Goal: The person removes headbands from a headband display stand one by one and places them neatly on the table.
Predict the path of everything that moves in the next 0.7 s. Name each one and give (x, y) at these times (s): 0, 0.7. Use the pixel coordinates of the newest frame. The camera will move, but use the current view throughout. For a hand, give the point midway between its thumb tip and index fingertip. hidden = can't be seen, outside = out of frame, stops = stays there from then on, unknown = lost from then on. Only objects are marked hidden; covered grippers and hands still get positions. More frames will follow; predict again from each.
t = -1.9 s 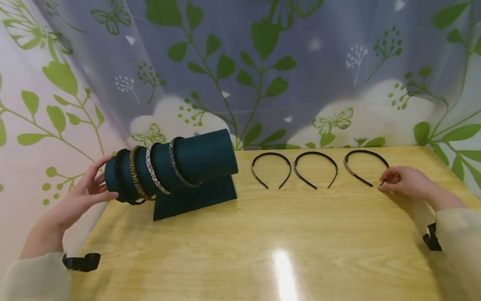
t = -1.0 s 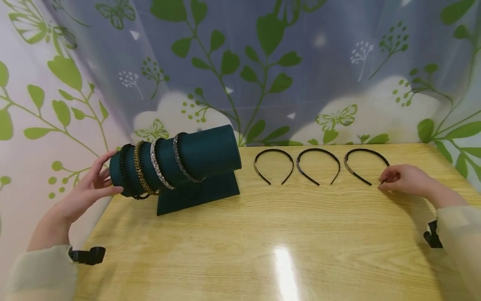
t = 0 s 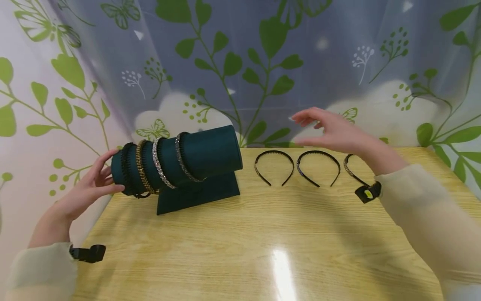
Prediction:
right hand: (292, 132) (207, 134)

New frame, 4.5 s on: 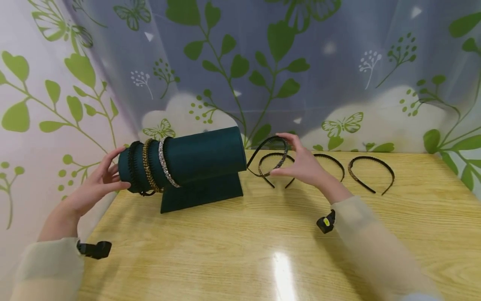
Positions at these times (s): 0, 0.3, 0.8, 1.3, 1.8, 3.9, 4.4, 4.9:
dark grey rhinestone headband: (271, 156) (309, 158) (368, 175) (435, 193) (441, 208) hidden (421, 182) (419, 174)
right hand: (273, 152) (312, 155) (372, 172) (423, 178) (415, 189) unknown

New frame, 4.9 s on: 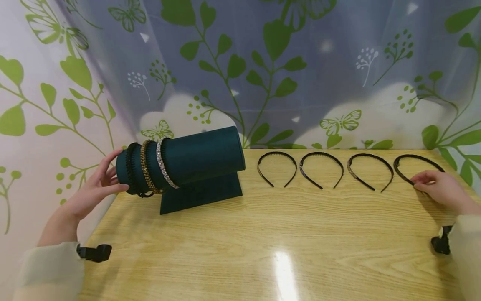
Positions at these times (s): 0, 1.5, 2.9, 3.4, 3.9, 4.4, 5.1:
silver rhinestone headband: (162, 165) (162, 165) (162, 165) (162, 164) (167, 161) (185, 159) (186, 159)
right hand: (405, 181) (333, 146) (173, 147) (162, 157) (167, 157) (185, 150) (183, 153)

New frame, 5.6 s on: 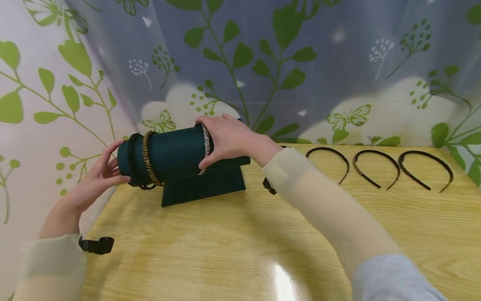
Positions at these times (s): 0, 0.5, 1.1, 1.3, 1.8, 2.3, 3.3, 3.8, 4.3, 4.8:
silver rhinestone headband: (207, 148) (229, 144) (249, 142) (252, 142) (274, 145) (302, 159) (303, 199) (290, 212) (287, 215) (291, 218)
right hand: (199, 143) (220, 140) (238, 137) (243, 137) (273, 142) (304, 157) (288, 194) (269, 209) (264, 214) (267, 206)

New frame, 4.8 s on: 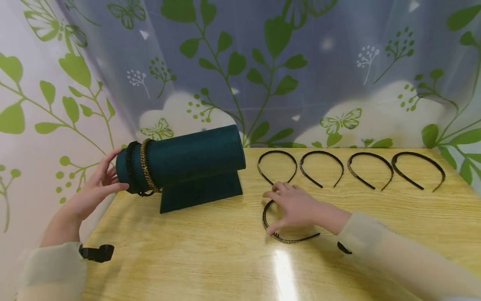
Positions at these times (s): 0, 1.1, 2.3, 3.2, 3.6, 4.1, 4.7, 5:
silver rhinestone headband: (288, 220) (288, 222) (276, 214) stops
right hand: (264, 209) (300, 208) (294, 222) (248, 179) (210, 146) (172, 146) (148, 157) (144, 159)

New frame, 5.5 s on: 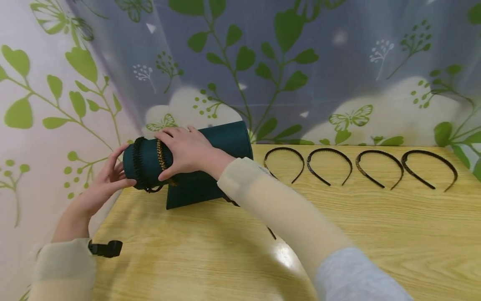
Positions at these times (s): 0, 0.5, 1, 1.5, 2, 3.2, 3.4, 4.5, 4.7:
gold beaded headband: (162, 161) (191, 155) (213, 151) (231, 150) (243, 145) (241, 147) (240, 147) (289, 151) (308, 159)
right hand: (161, 155) (188, 149) (207, 144) (223, 143) (235, 138) (235, 146) (235, 146) (282, 146) (302, 155)

